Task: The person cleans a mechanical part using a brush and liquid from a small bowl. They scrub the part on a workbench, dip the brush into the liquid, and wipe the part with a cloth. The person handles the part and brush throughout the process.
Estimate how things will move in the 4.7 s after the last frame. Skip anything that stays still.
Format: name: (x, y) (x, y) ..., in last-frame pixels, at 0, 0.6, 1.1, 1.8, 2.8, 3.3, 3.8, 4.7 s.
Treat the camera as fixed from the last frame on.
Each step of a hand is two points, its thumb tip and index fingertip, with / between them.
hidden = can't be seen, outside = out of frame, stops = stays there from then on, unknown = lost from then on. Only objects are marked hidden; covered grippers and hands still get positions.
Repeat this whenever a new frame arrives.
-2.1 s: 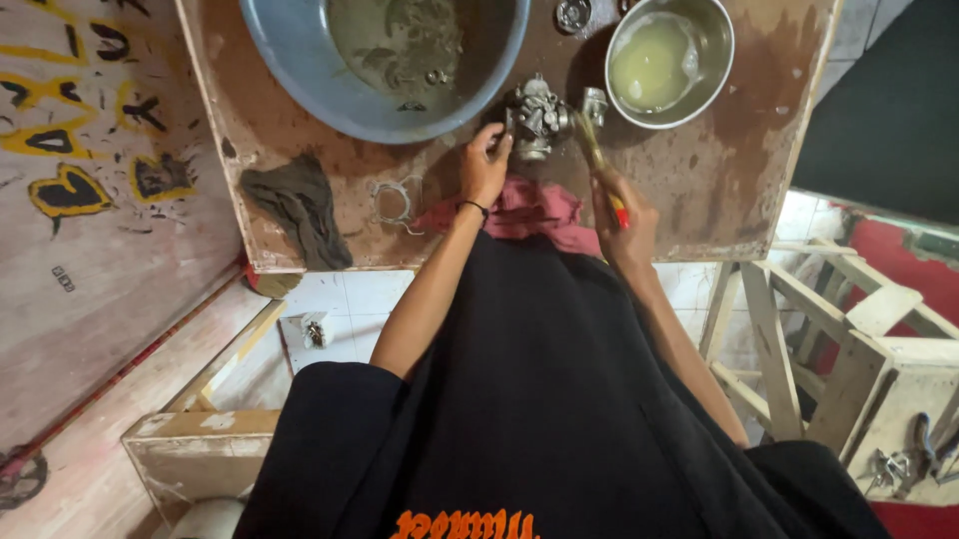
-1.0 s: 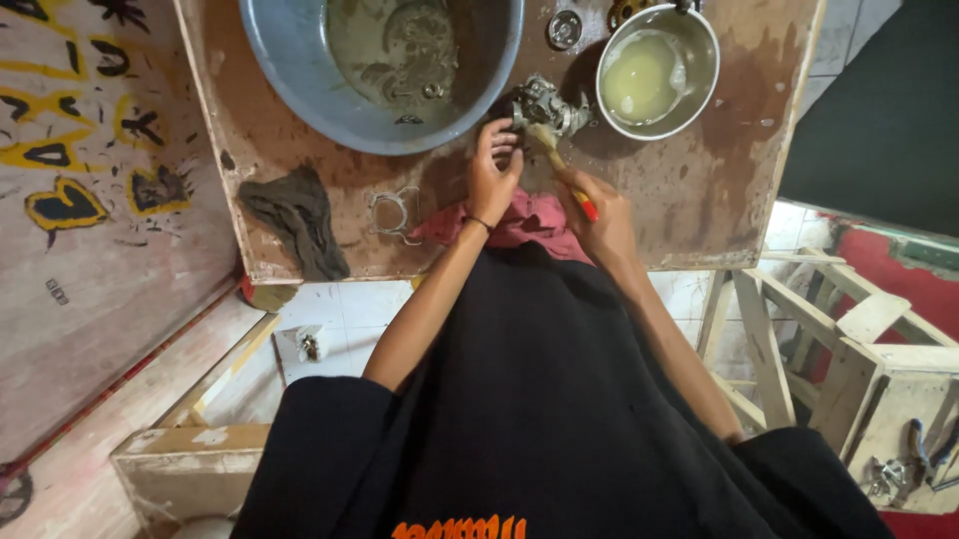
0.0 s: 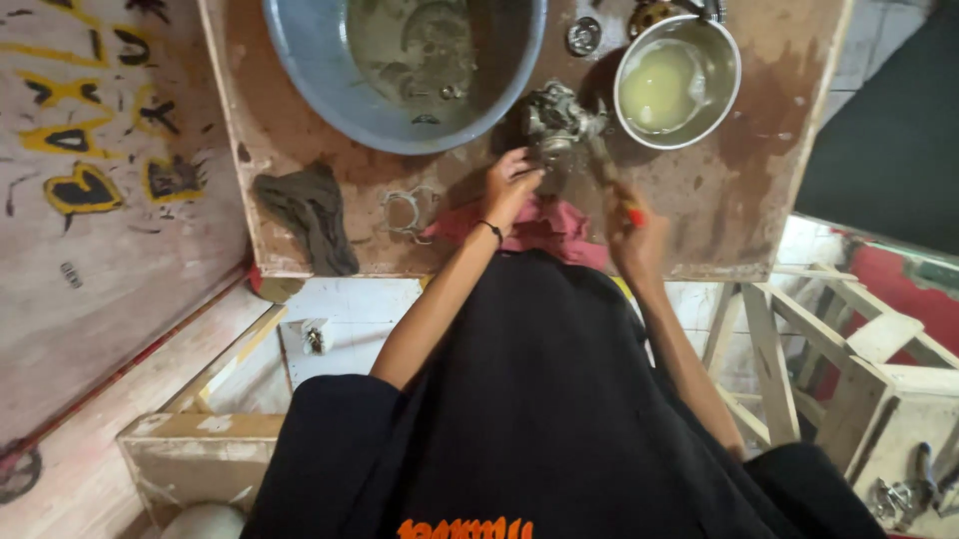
metal carburetor: (556, 120) (556, 112) (551, 121) (551, 117) (538, 144) (541, 175) (555, 179) (565, 144)
yellow paintbrush with red tip: (614, 180) (563, 183) (557, 197) (583, 173) (594, 162) (583, 169) (651, 194) (637, 178)
left hand: (536, 171)/(529, 150) (513, 142)/(542, 149) (517, 145)/(543, 156) (544, 125)/(548, 137) (528, 164)/(507, 154) (525, 198)/(516, 153) (530, 193)/(527, 163) (550, 143)/(541, 126)
right hand: (611, 197)/(613, 187) (560, 211)/(557, 195) (561, 227)/(556, 206) (582, 189)/(587, 180) (594, 174)/(595, 163) (579, 186)/(581, 169) (650, 192)/(649, 190) (635, 174)/(625, 172)

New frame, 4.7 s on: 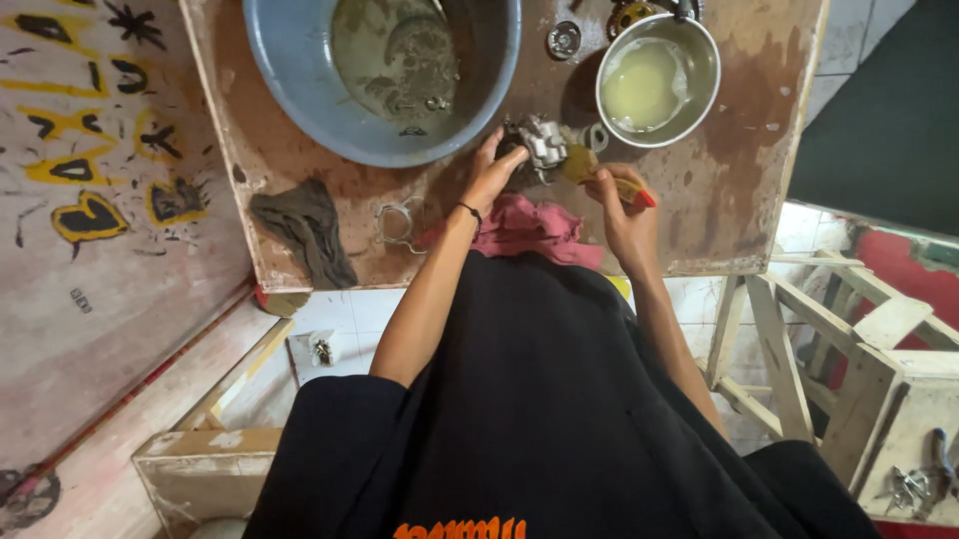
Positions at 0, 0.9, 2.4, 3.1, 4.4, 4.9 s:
metal carburetor: (538, 148) (540, 135) (528, 159) (538, 162) stops
yellow paintbrush with red tip: (605, 177) (614, 180) (569, 177) (566, 165) (594, 177) (610, 180)
left hand: (523, 148)/(514, 132) (517, 156)/(503, 123) (513, 163)/(506, 145) (527, 165)/(528, 139) (530, 169)/(516, 155) (531, 173)/(515, 153)
right hand: (602, 173)/(594, 172) (617, 177)/(611, 174) (564, 176)/(563, 175) (563, 181)/(565, 168) (594, 185)/(596, 179) (609, 186)/(611, 178)

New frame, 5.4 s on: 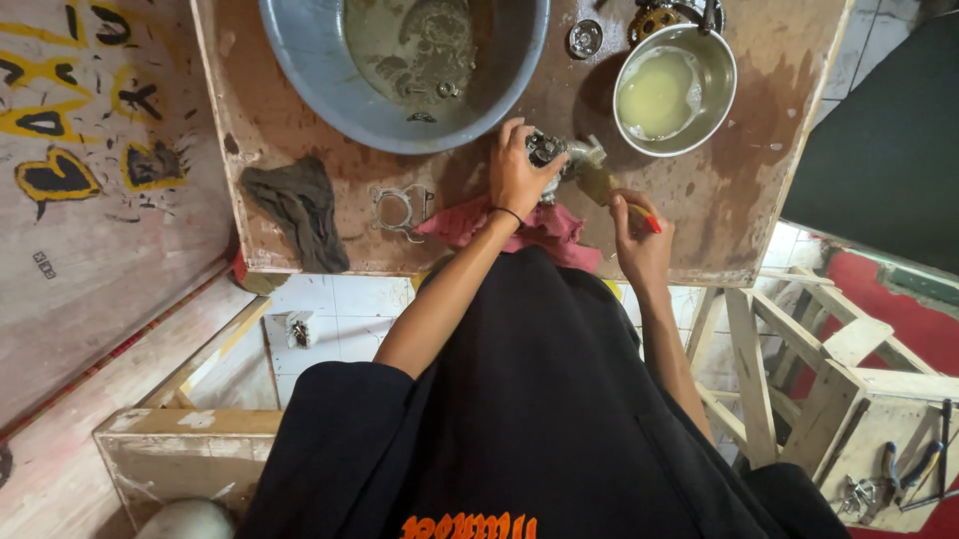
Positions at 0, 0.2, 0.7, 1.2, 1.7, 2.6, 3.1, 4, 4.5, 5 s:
metal carburetor: (554, 156) (555, 157) (540, 165) (536, 164) (537, 156) (540, 157) (559, 162) (549, 152) (547, 156) (559, 148)
yellow paintbrush with red tip: (616, 196) (615, 196) (605, 220) (553, 187) (665, 183) (672, 171) (680, 155) (674, 132) stops
left hand: (565, 156)/(533, 130) (564, 154)/(535, 131) (539, 210)/(491, 148) (541, 208)/(498, 158) (541, 180)/(505, 122) (549, 144)/(514, 117) (570, 164)/(545, 121) (545, 183)/(525, 137) (533, 184)/(524, 134) (540, 177)/(539, 125)
right hand: (616, 199)/(614, 195) (615, 196)/(613, 193) (603, 220)/(606, 214) (553, 193)/(557, 183) (669, 182)/(668, 177) (677, 173)/(672, 166) (695, 161)/(688, 158) (554, 174)/(582, 160) (547, 172)/(579, 170) (571, 158)/(588, 158)

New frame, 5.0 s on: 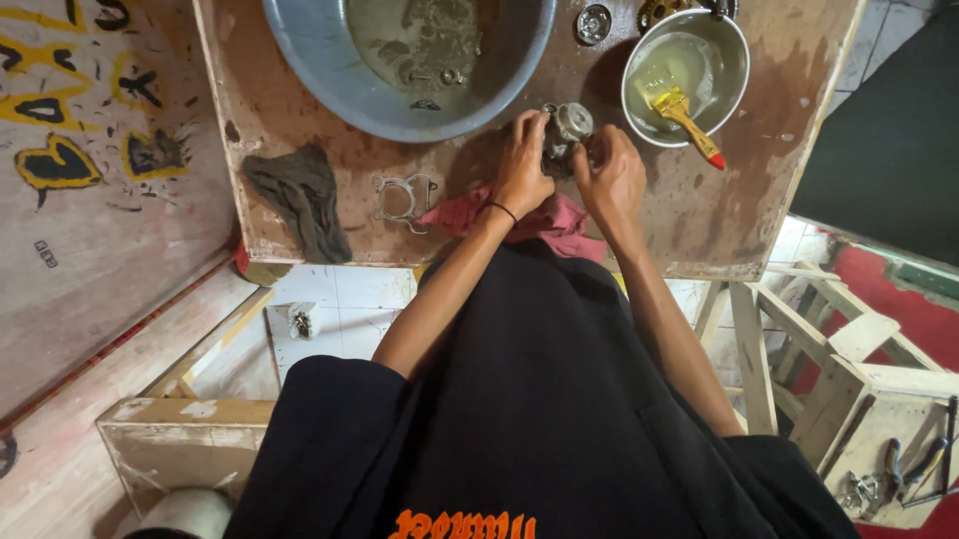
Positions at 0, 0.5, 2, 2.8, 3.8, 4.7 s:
yellow paintbrush with red tip: (685, 121) (685, 121) (685, 121) (693, 75) (571, 184) (679, 122)
left hand: (545, 168)/(546, 114) (546, 167)/(546, 113) (551, 169)/(558, 110) (545, 165)/(518, 113) (538, 146)/(522, 113) (556, 146)/(529, 91)
right hand: (577, 147)/(595, 148) (575, 146)/(596, 149) (588, 151)/(602, 146) (714, 64)/(713, 75) (573, 212)/(575, 185) (639, 136)/(716, 121)

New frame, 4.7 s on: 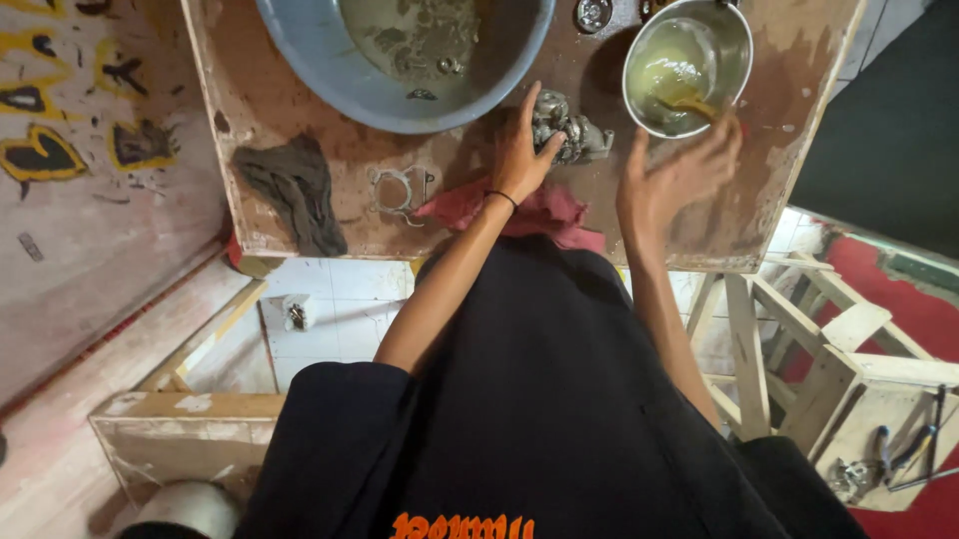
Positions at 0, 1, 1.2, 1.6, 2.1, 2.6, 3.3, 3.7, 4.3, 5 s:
yellow paintbrush with red tip: (689, 105) (689, 105) (689, 105) (689, 105) (689, 105) (669, 119) (701, 60) (694, 120) (638, 170) (643, 144)
left hand: (560, 136)/(533, 79) (565, 135)/(549, 85) (563, 135)/(548, 86) (561, 139)/(549, 90) (559, 141)/(547, 94) (555, 149)/(521, 110) (553, 159)/(517, 124) (540, 173)/(508, 135) (576, 160)/(550, 85) (558, 163)/(562, 109)
right hand: (648, 126)/(728, 110) (579, 132)/(563, 102) (574, 136)/(556, 103) (583, 140)/(554, 104) (578, 142)/(565, 100) (692, 130)/(743, 119) (702, 45)/(712, 55) (682, 116)/(688, 94) (639, 171)/(639, 162) (637, 136)/(631, 133)

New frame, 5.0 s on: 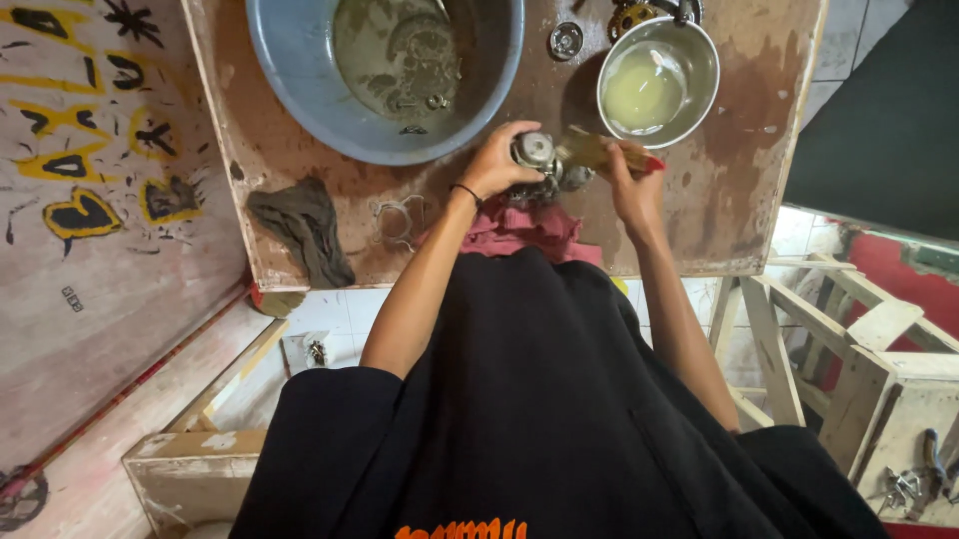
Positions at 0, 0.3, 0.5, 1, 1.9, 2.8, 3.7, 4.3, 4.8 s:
metal carburetor: (536, 162) (547, 160) (550, 153) (543, 151) (536, 152) (536, 171) (580, 137) (566, 142) (566, 93)
yellow paintbrush with red tip: (610, 153) (591, 160) (602, 164) (557, 182) (562, 168) (614, 156) (685, 199) (679, 193) (680, 193)
left hand: (540, 179)/(538, 129) (542, 169)/(558, 110) (536, 158)/(563, 108) (537, 178)/(537, 118) (548, 177)/(532, 127) (543, 197)/(499, 144) (585, 154)/(560, 100) (570, 170)/(545, 110) (567, 129)/(558, 58)
right hand: (608, 146)/(603, 144) (595, 157)/(587, 152) (609, 162)/(599, 157) (550, 192)/(549, 181) (559, 175)/(561, 161) (612, 152)/(613, 152) (691, 193)/(685, 189) stops

